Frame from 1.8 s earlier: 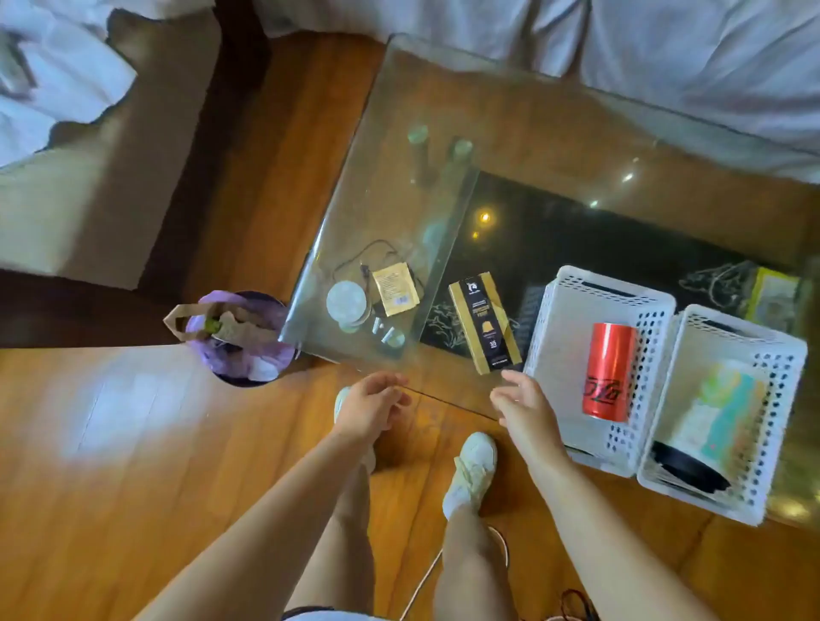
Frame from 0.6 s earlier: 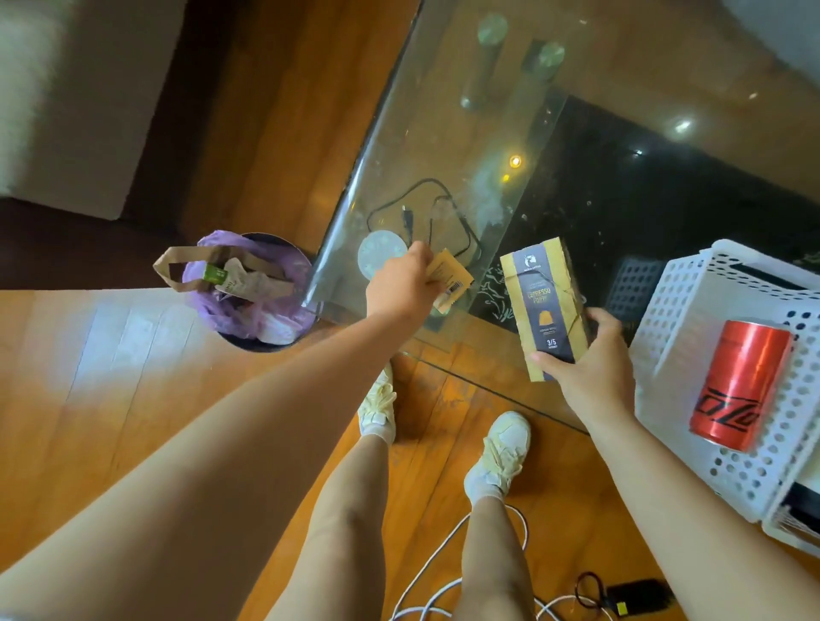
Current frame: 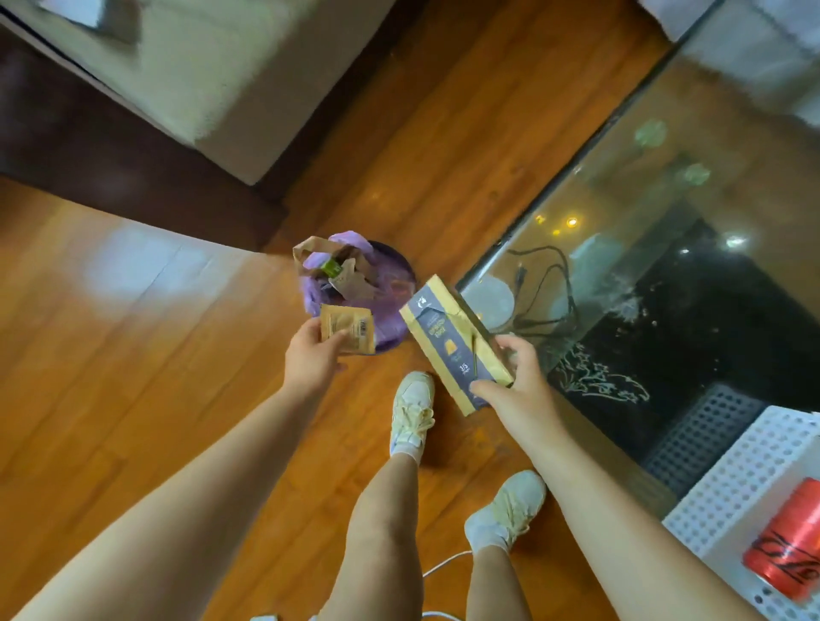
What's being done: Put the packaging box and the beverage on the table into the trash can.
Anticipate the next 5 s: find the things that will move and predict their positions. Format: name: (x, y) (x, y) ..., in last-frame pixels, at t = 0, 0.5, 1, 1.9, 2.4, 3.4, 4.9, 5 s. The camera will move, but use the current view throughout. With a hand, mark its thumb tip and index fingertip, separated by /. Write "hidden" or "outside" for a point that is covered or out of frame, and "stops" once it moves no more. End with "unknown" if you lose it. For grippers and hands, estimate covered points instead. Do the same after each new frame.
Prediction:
small yellow sachet: (348, 329) (345, 276) hidden hidden hidden hidden hidden hidden
gold and black coffee box: (455, 344) (370, 295) stops
red cola can: (791, 540) (791, 540) (791, 540) (791, 540) (787, 524) (817, 553) (348, 334) (350, 332)
colorful drink cup with black lid: outside outside outside outside outside outside (400, 297) (402, 299)
left hand: (342, 329)/(343, 319) (333, 302)/(308, 292) (402, 331)/(412, 320) outside/(784, 537) (786, 568)/(745, 509) outside/(806, 583) (318, 321)/(337, 343) (319, 316)/(340, 342)
right hand: (472, 383)/(489, 338) (401, 312)/(430, 282) (533, 360)/(531, 335) outside outside outside (356, 294)/(397, 267) (356, 297)/(396, 268)

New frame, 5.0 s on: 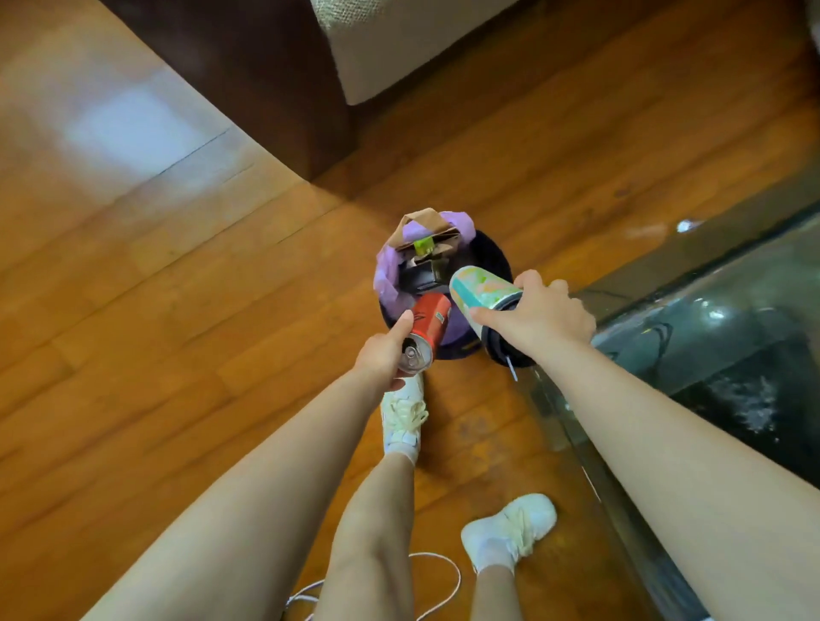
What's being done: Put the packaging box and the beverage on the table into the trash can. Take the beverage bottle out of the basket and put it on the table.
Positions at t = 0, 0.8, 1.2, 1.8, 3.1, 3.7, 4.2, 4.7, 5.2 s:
red cola can: (425, 332) (425, 300) stops
colorful drink cup with black lid: (492, 311) (474, 305) (469, 315) stops
left hand: (408, 309)/(413, 340) (374, 300)/(393, 320) (278, 468)/(307, 461) outside outside outside outside outside outside
right hand: (471, 307)/(521, 284) (477, 319)/(488, 280) (504, 515)/(493, 487) outside outside outside outside outside outside

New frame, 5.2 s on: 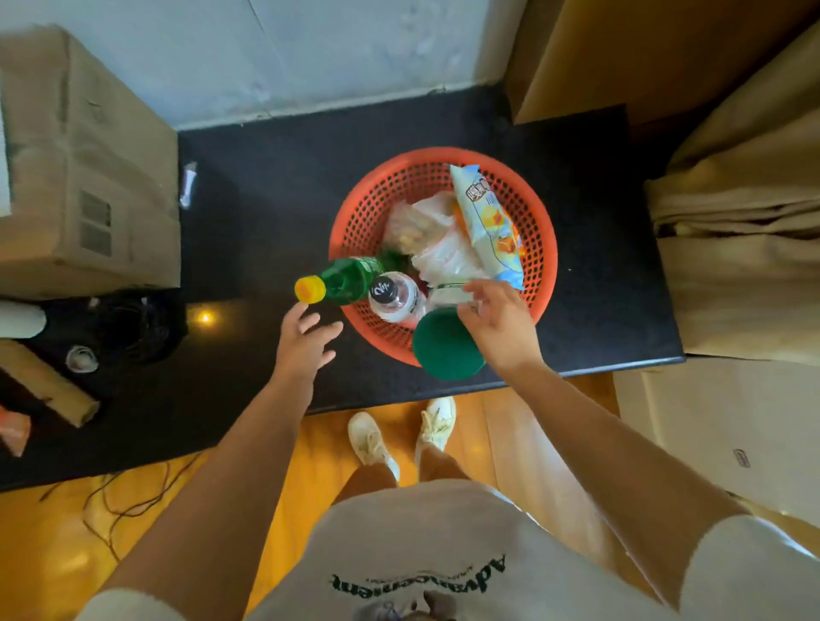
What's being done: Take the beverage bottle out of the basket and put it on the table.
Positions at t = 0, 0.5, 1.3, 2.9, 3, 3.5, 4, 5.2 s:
green soda bottle with yellow cap: (348, 279) (347, 277) (209, 207) outside outside hidden hidden outside
white and pink bottle with black cap: (397, 297) (389, 298) (421, 249) outside outside outside outside outside
left hand: (335, 327)/(308, 303) (360, 296)/(336, 263) (174, 179)/(174, 139) outside outside unknown
right hand: (461, 307)/(464, 291) (398, 315)/(386, 269) (418, 245)/(421, 200) outside outside unknown

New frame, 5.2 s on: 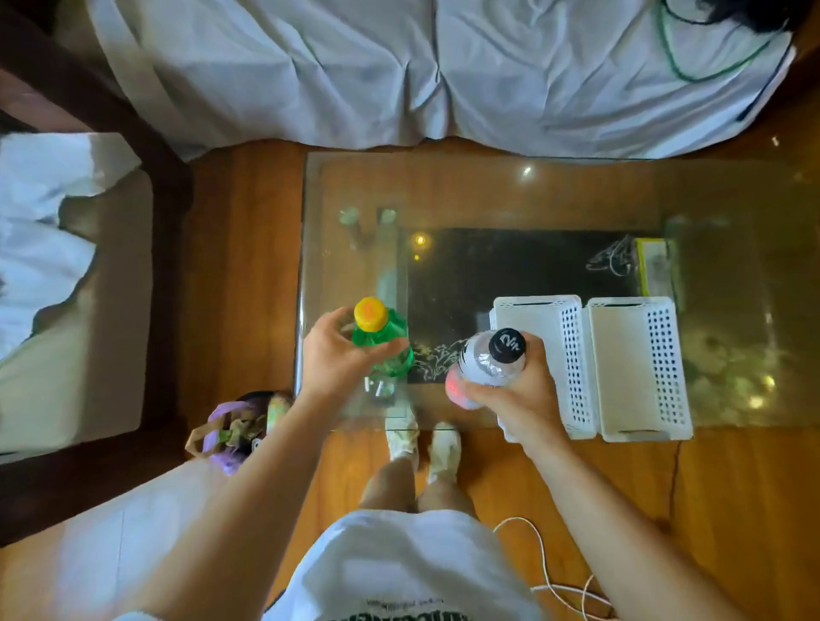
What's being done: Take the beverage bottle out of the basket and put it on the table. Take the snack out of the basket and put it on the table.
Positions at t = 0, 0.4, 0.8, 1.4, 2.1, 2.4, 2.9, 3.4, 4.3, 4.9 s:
green soda bottle with yellow cap: (381, 335) (388, 302) (389, 304) (393, 304) (393, 304) (393, 304) hidden hidden hidden hidden
white and pink bottle with black cap: (486, 365) (469, 317) (465, 321) (468, 324) (468, 324) hidden hidden hidden hidden hidden
left hand: (407, 342)/(382, 313) (408, 312)/(390, 280) (406, 317)/(391, 282) (393, 361)/(350, 334) outside outside outside outside outside outside
right hand: (452, 383)/(495, 337) (451, 338)/(472, 303) (451, 341)/(470, 301) (483, 361)/(502, 338) (362, 515)/(361, 517) outside outside outside outside outside

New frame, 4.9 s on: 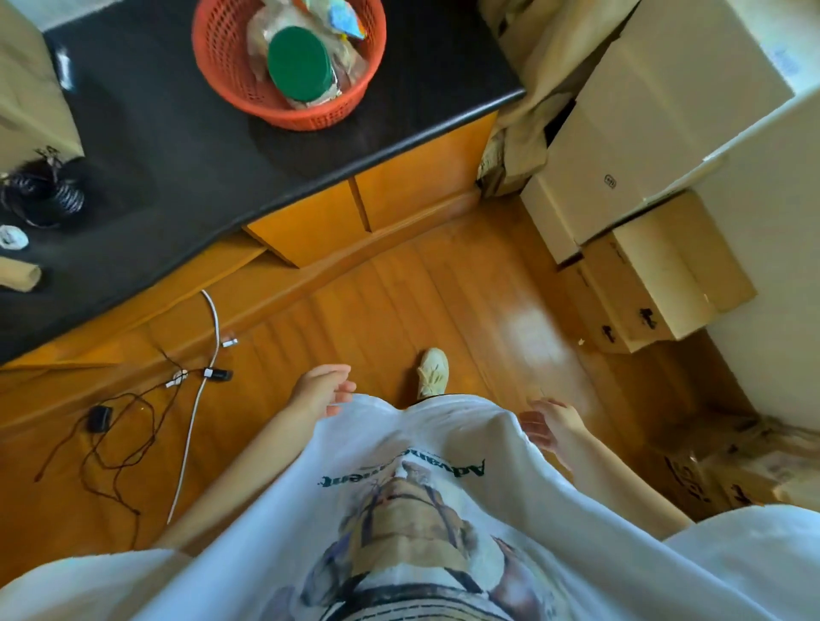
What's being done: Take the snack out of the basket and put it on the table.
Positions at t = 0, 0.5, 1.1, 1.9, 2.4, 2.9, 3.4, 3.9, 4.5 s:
light blue snack packet: (338, 15) (338, 15) (338, 15) (318, 14) (280, 6) outside (342, 95) (390, 491) outside
orange snack bag: hidden hidden outside (339, 2) outside outside (405, 152) outside outside
left hand: (345, 371)/(351, 368) (262, 330)/(269, 327) (246, 44)/(253, 36) outside outside outside (336, 77)/(336, 79) (367, 531)/(388, 502) outside
right hand: (529, 405)/(527, 403) (438, 207)/(434, 209) (410, 72)/(402, 64) (328, 15)/(339, 16) (310, 7)/(336, 9) outside (416, 179)/(453, 191) outside outside

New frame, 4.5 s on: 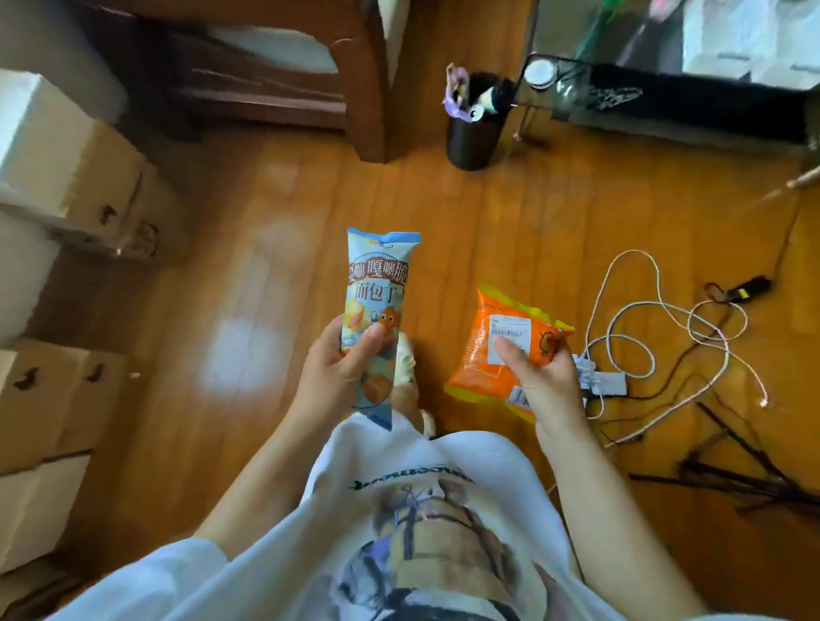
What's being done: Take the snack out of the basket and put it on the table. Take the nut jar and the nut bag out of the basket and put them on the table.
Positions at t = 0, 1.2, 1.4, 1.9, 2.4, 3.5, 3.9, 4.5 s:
light blue snack packet: (375, 325) outside outside outside outside (593, 9) stops
orange snack bag: (509, 355) outside outside outside outside (637, 6) stops
left hand: (380, 323)/(381, 323) outside outside outside outside (590, 20)/(577, 29) (593, 10)/(585, 13) (598, 14)/(596, 11)
right hand: (495, 340)/(515, 319) (806, 1)/outside outside outside outside (633, 18)/(635, 29) outside/(667, 9) outside

